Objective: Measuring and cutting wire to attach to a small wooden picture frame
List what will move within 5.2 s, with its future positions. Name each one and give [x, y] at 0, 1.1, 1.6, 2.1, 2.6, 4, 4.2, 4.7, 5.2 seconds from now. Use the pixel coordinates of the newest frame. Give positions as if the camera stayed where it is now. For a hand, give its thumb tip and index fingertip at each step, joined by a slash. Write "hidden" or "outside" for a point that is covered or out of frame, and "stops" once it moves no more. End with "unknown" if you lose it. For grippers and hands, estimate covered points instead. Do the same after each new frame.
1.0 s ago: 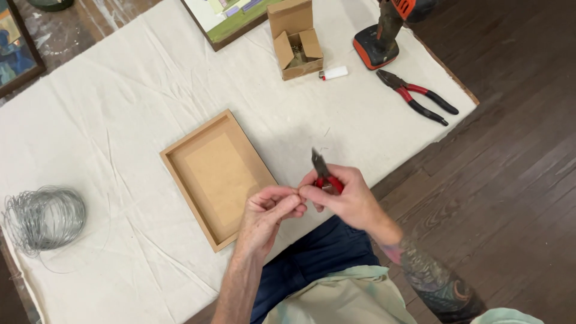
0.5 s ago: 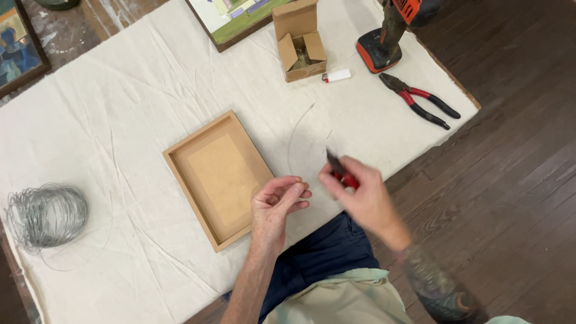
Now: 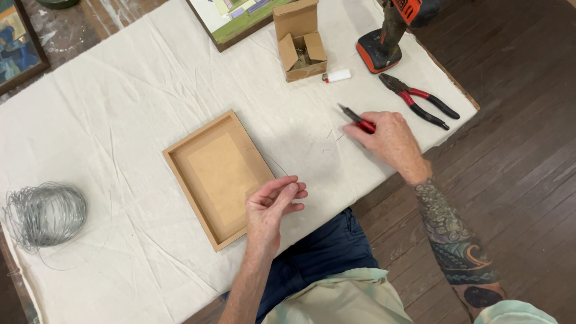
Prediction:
small red-handled wire cutters: [359, 121] [346, 129] stops
large red and black pliers: [416, 99] [352, 158] [313, 162] [311, 183] [272, 183] [256, 165] [255, 165] [262, 165] [265, 164]
cut length of thin wire: [281, 169] [336, 138] [309, 167] [293, 161] [352, 180] [354, 200] [357, 202] [365, 202] [363, 194]
left hand: [296, 187]/[296, 178] [296, 195]/[300, 192] [264, 201]/[262, 196] [242, 187]/[240, 189] [228, 203]/[229, 196] [230, 211]/[238, 202] [231, 212]/[236, 209] [239, 211]/[243, 210] [240, 211]/[243, 210]
right hand: [348, 129]/[357, 130] [335, 172]/[344, 153] [292, 169]/[306, 151] [306, 175]/[297, 159] [267, 176]/[255, 156] [246, 137]/[245, 134] [244, 140]/[245, 133] [255, 135]/[249, 136] [257, 137]/[254, 141]

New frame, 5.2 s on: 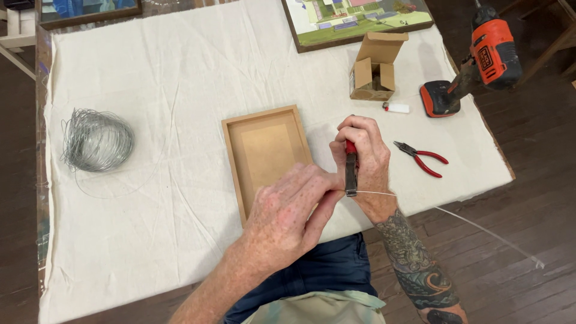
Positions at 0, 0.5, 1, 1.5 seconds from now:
large red and black pliers: [351, 161] [356, 170] [355, 167] [356, 173]
cut length of thin wire: [448, 212] [464, 196] [436, 221] hidden
left hand: [338, 192]/[338, 192] [345, 193]/[346, 188] [334, 184]/[345, 187] [349, 193]/[350, 192]
right hand: [339, 137]/[341, 139] [329, 140]/[341, 153] [338, 149]/[338, 147] [334, 149]/[339, 160]

